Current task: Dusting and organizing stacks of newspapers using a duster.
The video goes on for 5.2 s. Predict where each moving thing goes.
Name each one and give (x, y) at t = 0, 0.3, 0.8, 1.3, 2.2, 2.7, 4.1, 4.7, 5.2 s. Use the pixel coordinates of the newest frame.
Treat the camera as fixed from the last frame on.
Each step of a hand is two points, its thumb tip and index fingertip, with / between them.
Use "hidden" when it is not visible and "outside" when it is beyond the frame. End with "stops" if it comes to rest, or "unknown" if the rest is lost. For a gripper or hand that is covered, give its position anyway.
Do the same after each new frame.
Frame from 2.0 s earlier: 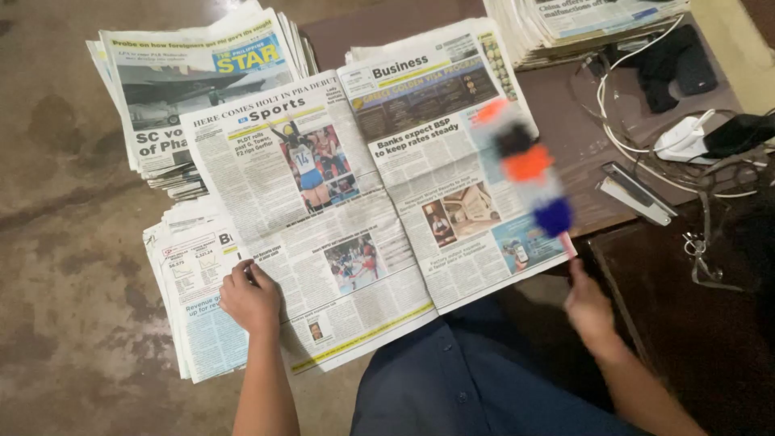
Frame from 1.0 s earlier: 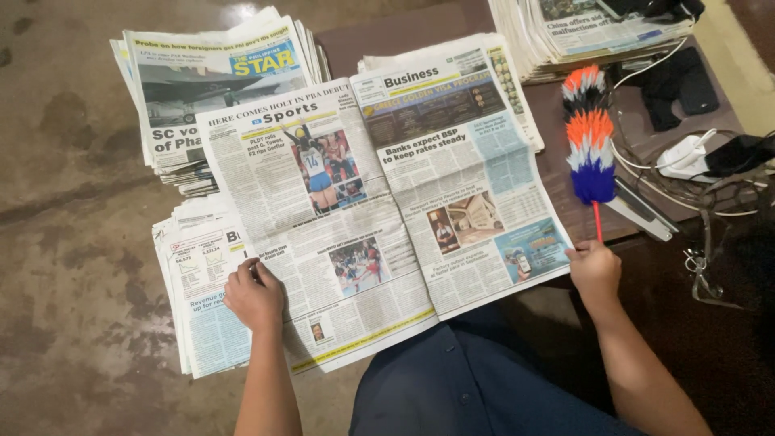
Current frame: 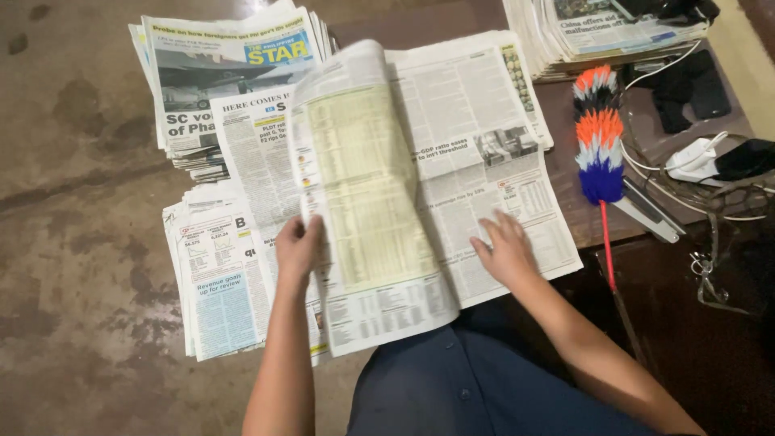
multicolored feather duster with red handle: (601, 159) (601, 159) (601, 161) (592, 163) (420, 124) (545, 155) (493, 176) (604, 182) (592, 172)
left hand: (320, 220)/(318, 224) (279, 247)/(274, 250) (283, 253)/(266, 250) (281, 252)/(263, 247) (282, 253)/(267, 248) (279, 251)/(268, 254) (276, 249)/(270, 259) (278, 246)/(269, 254) (272, 237)/(256, 237)
right hand: (472, 241)/(480, 220) (481, 248)/(496, 222) (572, 240)/(594, 229) (604, 248)/(622, 241) (466, 221)/(460, 220) (563, 241)/(557, 224) (530, 258)/(530, 240) (611, 273)/(618, 251) (565, 248)/(578, 236)

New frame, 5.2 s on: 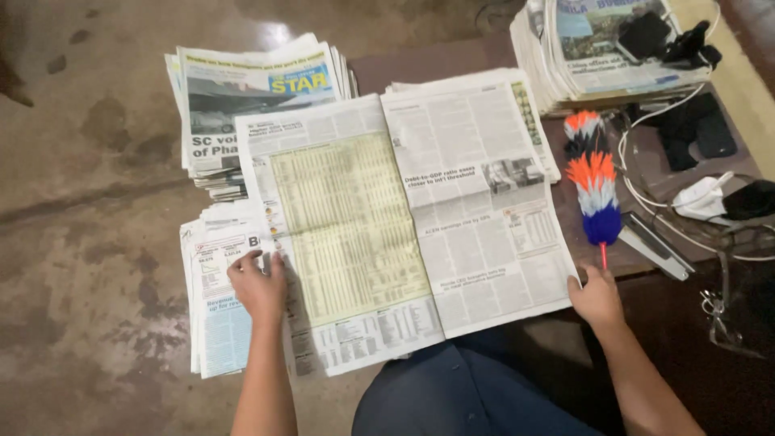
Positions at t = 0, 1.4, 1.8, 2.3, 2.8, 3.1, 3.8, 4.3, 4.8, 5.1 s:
multicolored feather duster with red handle: (597, 201) (597, 201) (597, 201) (597, 201) (597, 201) (597, 201) (440, 216) (446, 213) stops
open newspaper: (411, 216) (406, 227) (404, 225) (440, 227) (404, 223) stops
left hand: (277, 257)/(262, 255) (439, 245)/(438, 244) (438, 248)/(423, 228) (348, 263)/(347, 262) (267, 311)/(263, 314) (269, 313)/(267, 317) (269, 237)/(260, 245) (265, 251)/(255, 256) stops
right hand: (568, 278)/(581, 266) (440, 301)/(450, 301) (438, 305)/(444, 294) (570, 284)/(579, 292) (567, 293)/(577, 305) (575, 295)/(585, 307) (497, 299)/(488, 275) (500, 294)/(491, 269) stops

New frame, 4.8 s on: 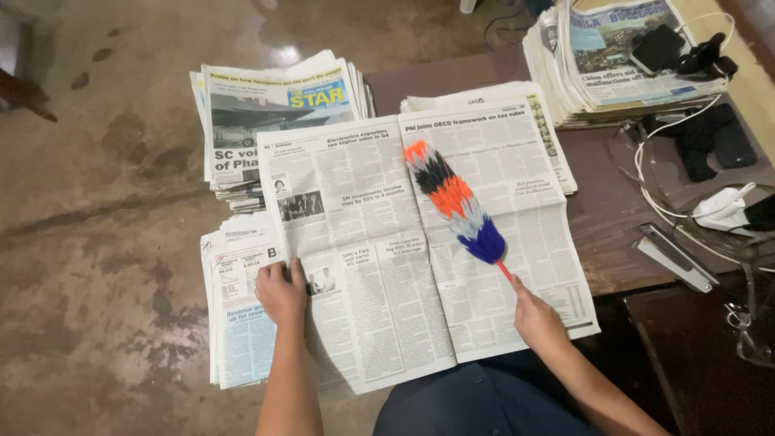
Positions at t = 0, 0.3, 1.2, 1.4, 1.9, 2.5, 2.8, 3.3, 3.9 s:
multicolored feather duster with red handle: (467, 219) (468, 220) (400, 286) (398, 280) (493, 234) (464, 202) (433, 303) (464, 335) (618, 232)
left hand: (298, 261)/(286, 266) (298, 263)/(287, 269) (335, 353)/(320, 330) (316, 347)/(317, 340) (305, 348)/(306, 342) (308, 347)/(310, 340) stops
right hand: (521, 304)/(513, 277) (521, 302)/(516, 278) (487, 374)/(474, 346) (469, 369)/(465, 346) (504, 333)/(507, 314) (477, 306)/(477, 301) (498, 390)/(488, 355) (512, 423)/(505, 422) (633, 332)/(638, 310)

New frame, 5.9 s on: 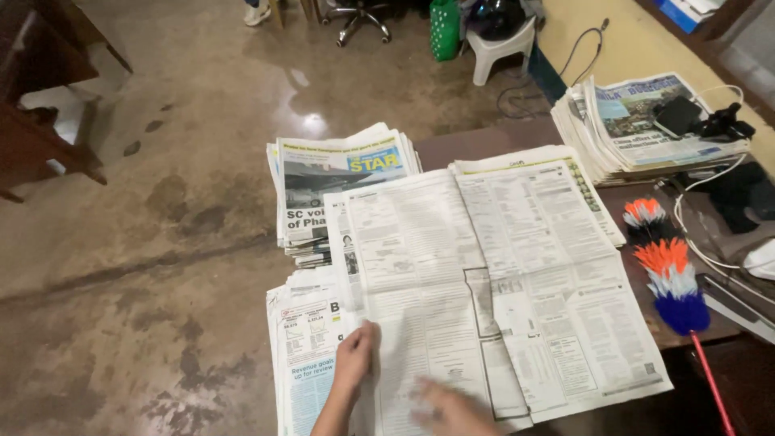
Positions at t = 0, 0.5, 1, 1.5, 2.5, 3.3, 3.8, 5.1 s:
multicolored feather duster with red handle: (673, 285) (673, 285) (673, 285) (673, 285) (673, 285) (502, 269) (573, 249) (525, 317)
left hand: (370, 327)/(375, 333) (361, 346)/(354, 348) (363, 347)/(354, 352) (363, 351)/(354, 355) (364, 351)/(356, 358) (363, 346)/(355, 351) (361, 341)/(354, 347) (368, 339)/(360, 346)
right hand: (418, 395)/(417, 383) (523, 316)/(547, 296) (522, 315)/(546, 295) (523, 313)/(546, 293) (534, 321)/(556, 299) (524, 355)/(519, 351) (565, 325)/(564, 307) (569, 405)/(558, 382)

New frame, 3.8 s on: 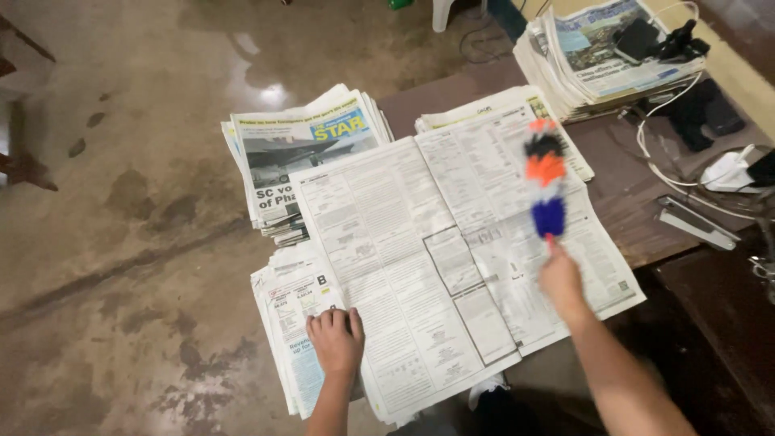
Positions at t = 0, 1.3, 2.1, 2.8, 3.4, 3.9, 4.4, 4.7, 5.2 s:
multicolored feather duster with red handle: (547, 193) (507, 265) (641, 190) (638, 198) stops
open newspaper: (460, 233) (464, 232) (464, 237) (463, 236) (462, 235) (474, 244) (478, 226) (471, 236) (472, 235)
left hand: (352, 312)/(346, 318) (358, 309)/(351, 317) (355, 313)/(349, 322) (356, 313)/(350, 322) (354, 312)/(348, 323) (355, 310)/(344, 306) (367, 293)/(368, 297) (352, 311)/(348, 317) (362, 313)/(352, 320)
right hand: (545, 267)/(543, 250) (554, 339)/(543, 320) (662, 267)/(667, 244) (635, 283)/(643, 276) (645, 274)/(651, 276) (435, 360)/(442, 358) (448, 377)/(448, 367) (627, 273)/(633, 262) (651, 281)/(658, 275)

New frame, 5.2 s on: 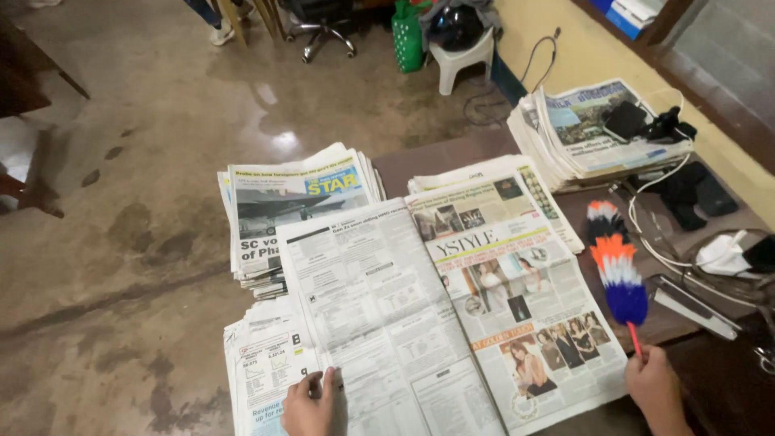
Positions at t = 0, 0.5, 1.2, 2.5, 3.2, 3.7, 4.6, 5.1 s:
multicolored feather duster with red handle: (620, 276) (500, 316) (496, 313) (399, 360) (542, 306) (638, 300) (609, 264) (609, 264)
open newspaper: (451, 299) (450, 306) (445, 304) (445, 311) (444, 305) (442, 299) (439, 307) (436, 311)
left hand: (330, 375)/(319, 381) (343, 372)/(338, 390) (329, 376)/(316, 383) (327, 377)/(318, 384) (327, 377)/(317, 387) (325, 376)/(316, 387) (322, 383)/(310, 390) (318, 391)/(309, 398)
right hand: (636, 364)/(643, 358) (520, 412)/(522, 388) (520, 417)/(522, 383) (476, 430)/(464, 404) (544, 419)/(548, 406) (650, 406)/(653, 379) (588, 349)/(613, 338) (613, 377)/(620, 370)

